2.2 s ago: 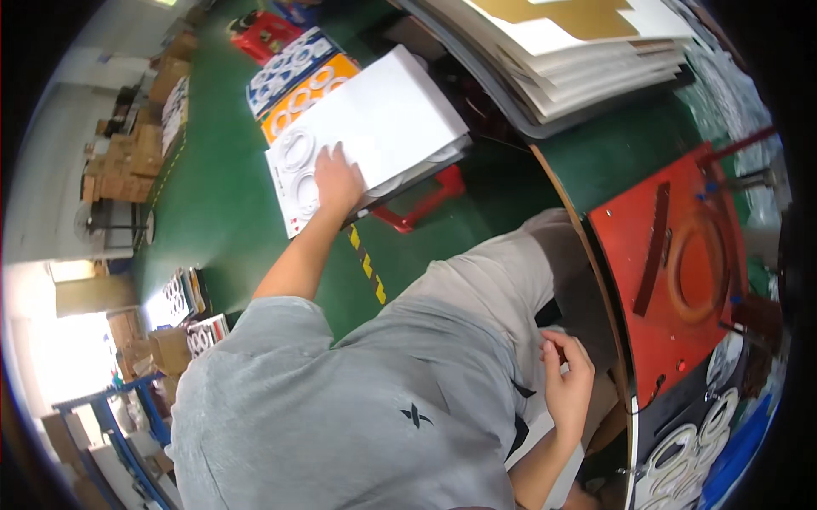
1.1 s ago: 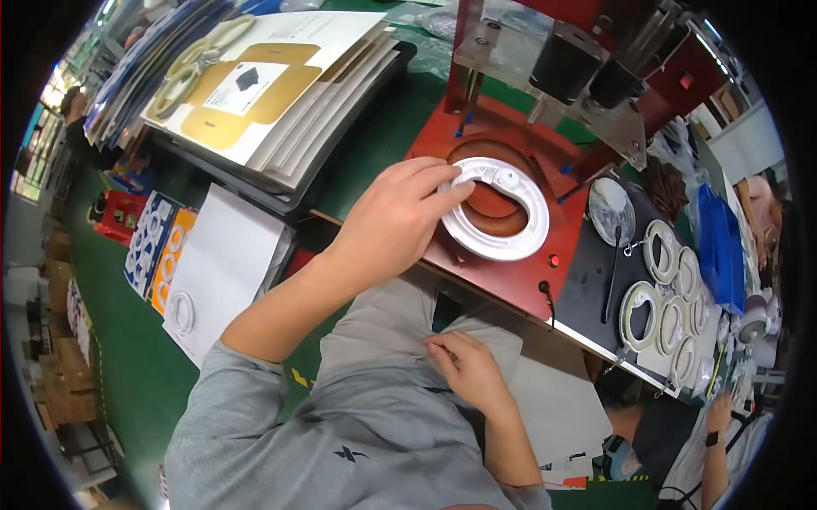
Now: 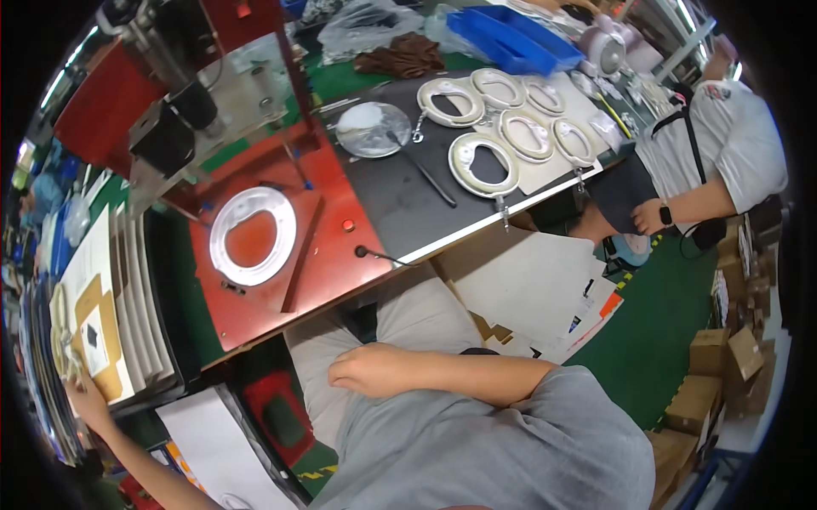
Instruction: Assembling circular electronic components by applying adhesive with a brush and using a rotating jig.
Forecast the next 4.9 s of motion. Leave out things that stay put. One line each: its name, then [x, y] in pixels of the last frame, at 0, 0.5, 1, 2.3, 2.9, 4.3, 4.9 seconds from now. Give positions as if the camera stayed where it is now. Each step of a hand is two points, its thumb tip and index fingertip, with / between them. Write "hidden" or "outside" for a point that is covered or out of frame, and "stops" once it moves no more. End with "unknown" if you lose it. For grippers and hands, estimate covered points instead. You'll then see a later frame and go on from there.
translucent toothed ring with grey strap and clip: [69, 360] [195, 460] [320, 375] [378, 334] [379, 332] hidden [379, 335]
left hand: [80, 372]/[74, 375] [165, 456]/[170, 461] [277, 371]/[298, 372] [220, 426]/[286, 327] [220, 409]/[288, 327] [293, 388]/[284, 332] [315, 388]/[287, 335]
right hand: [338, 388]/[336, 383] [309, 433]/[307, 431] [336, 398]/[352, 396] [382, 349]/[383, 340] [382, 345]/[385, 339] unknown

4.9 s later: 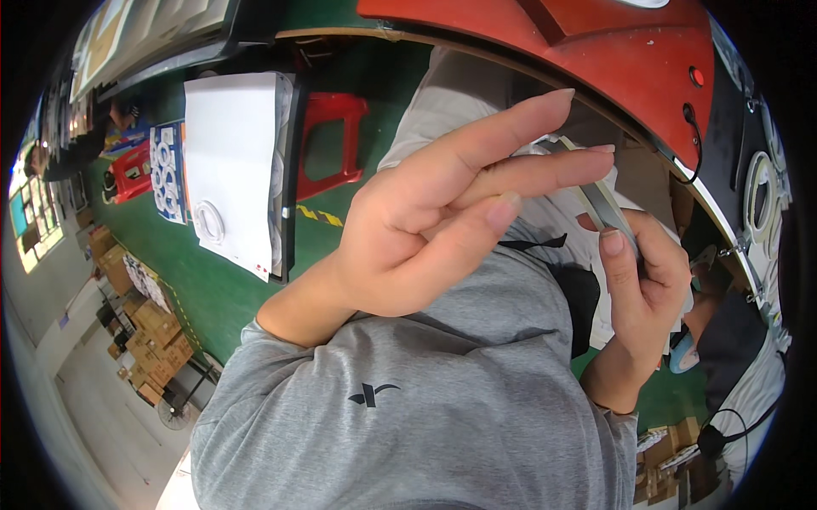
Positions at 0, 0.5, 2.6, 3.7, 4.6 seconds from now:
translucent toothed ring with grey strap and clip: [600, 204] [599, 214] [600, 219] stops
left hand: [504, 206]/[541, 85] [520, 182]/[545, 105] [520, 185]/[545, 96] [503, 182]/[557, 91] [480, 169]/[523, 79]

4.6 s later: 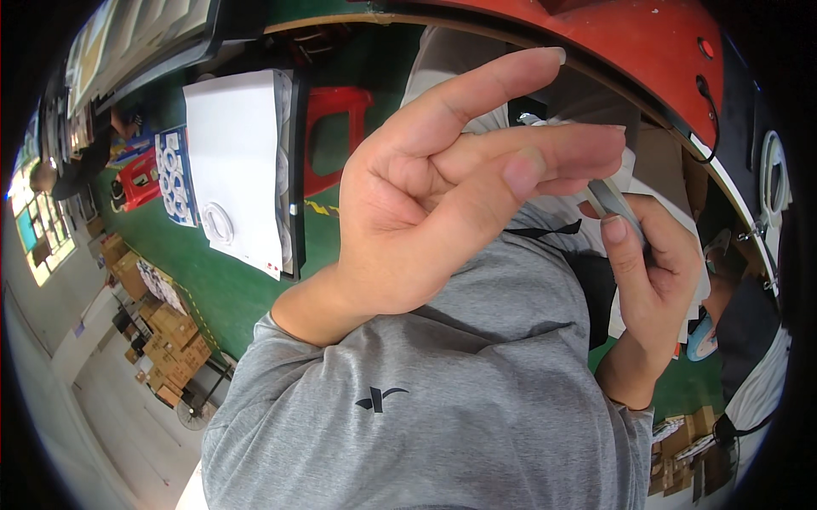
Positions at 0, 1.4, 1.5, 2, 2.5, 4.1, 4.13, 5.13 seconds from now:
translucent toothed ring with grey strap and clip: [613, 205] [615, 221] [625, 214] [656, 170] [652, 159] [537, 128] [541, 126] [703, 289]
left hand: [477, 149]/[520, 50] [540, 224]/[577, 161] [523, 202]/[562, 139] [525, 132]/[550, 76] [524, 104]/[559, 68] [439, 111]/[448, 62] [440, 110]/[449, 59] [578, 82]/[678, 40]
right hand: [597, 223]/[598, 209] [656, 305]/[644, 254] [655, 326]/[669, 249] [701, 257]/[718, 123] [757, 243]/[682, 266] unknown

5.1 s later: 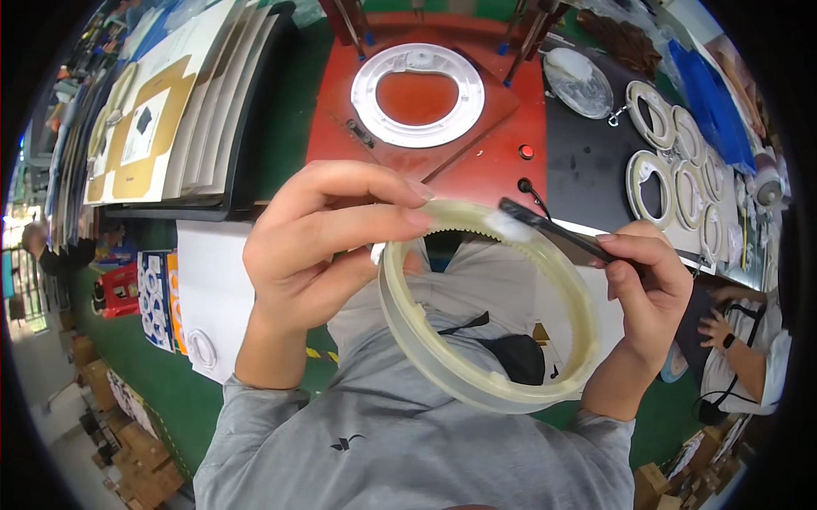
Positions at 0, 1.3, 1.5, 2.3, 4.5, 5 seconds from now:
translucent toothed ring with grey strap and clip: [488, 306] [423, 292] [414, 277] [426, 97] [413, 75] [424, 72]
thin black brush: [562, 233] [619, 150] [591, 127] [586, 143] stops
left hand: [400, 245]/[418, 217] [357, 276]/[353, 251] [335, 257]/[334, 229] [378, 99]/[357, 96] [431, 97]/[416, 76] [324, 138]/[314, 118]
right hand: [603, 268]/[602, 240] [625, 176]/[622, 160] [599, 157]/[605, 147] [388, 155]/[401, 124] [633, 17]/[630, 5] [536, 188]/[537, 150]

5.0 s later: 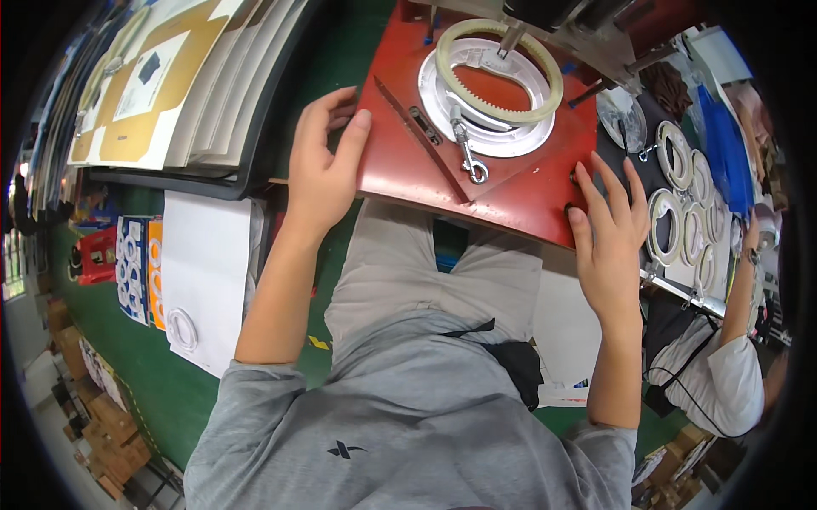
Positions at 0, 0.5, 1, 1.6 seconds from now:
left hand: [365, 116]/[354, 92] [361, 118]/[350, 94] [476, 125]/[480, 106] [443, 129]/[451, 118]
right hand: [574, 210]/[582, 174] [583, 191]/[589, 160] [531, 127]/[525, 102] [521, 135]/[503, 112]

